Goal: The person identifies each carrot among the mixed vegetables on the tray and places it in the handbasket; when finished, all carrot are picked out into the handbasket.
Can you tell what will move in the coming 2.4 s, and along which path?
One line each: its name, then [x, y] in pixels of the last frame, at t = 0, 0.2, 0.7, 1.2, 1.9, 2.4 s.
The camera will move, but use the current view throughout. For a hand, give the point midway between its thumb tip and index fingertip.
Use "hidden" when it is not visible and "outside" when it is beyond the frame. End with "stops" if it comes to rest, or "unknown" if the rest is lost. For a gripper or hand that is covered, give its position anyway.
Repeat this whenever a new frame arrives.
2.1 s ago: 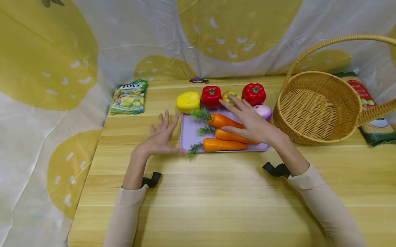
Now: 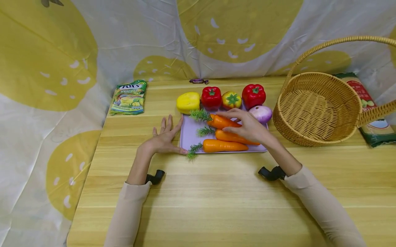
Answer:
orange carrot with green leaves: [225, 123] [225, 124] [236, 121] [266, 104] [317, 89] [326, 91]
right hand: [216, 122] [216, 122] [225, 118] [255, 102] [307, 83] [311, 84]

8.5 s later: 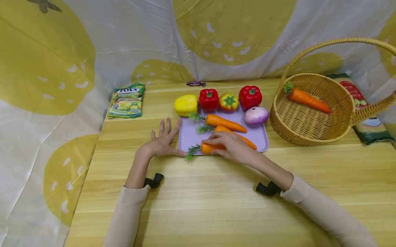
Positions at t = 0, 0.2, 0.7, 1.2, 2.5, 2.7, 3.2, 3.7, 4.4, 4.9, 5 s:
orange carrot with green leaves: [217, 147] [217, 147] [217, 147] [220, 146] [287, 101] [296, 98] [313, 92] [311, 97] [311, 104] [308, 107] [307, 107]
right hand: [202, 148] [202, 148] [202, 148] [204, 147] [273, 98] [283, 92] [300, 84] [298, 88] [293, 96] stops

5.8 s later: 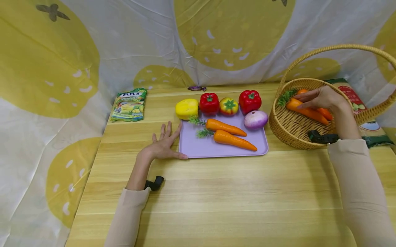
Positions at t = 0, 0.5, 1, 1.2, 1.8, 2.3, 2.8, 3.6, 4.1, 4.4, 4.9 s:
right hand: [291, 102] [291, 100] [293, 91] [290, 95] [243, 118] [227, 133] [225, 135] [222, 138] [221, 140] [222, 140] [227, 137]

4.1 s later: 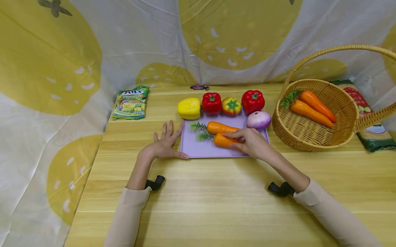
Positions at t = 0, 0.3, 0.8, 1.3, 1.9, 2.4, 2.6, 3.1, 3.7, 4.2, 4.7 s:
orange carrot with green leaves: [230, 143] [230, 142] [237, 140] [272, 118] [309, 98] [322, 99] [321, 102] [318, 110] [312, 119] [309, 121] [306, 121]
right hand: [223, 140] [224, 140] [229, 137] [262, 114] [303, 93] [313, 92] [310, 95] [306, 102] [299, 113] stops

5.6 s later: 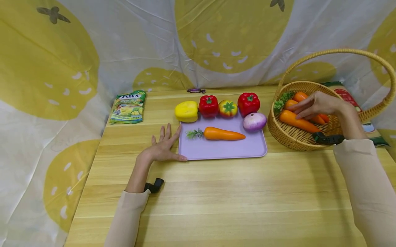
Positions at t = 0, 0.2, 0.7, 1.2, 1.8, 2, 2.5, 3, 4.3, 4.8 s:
orange carrot with green leaves: [223, 134] [223, 134] [223, 134] [223, 134] [223, 134] [223, 134] [223, 134] [221, 134] [223, 136] [236, 131]
right hand: [292, 113] [290, 108] [285, 101] [255, 108] [221, 124] [214, 127] [208, 130] [206, 132] [206, 133] [219, 127]

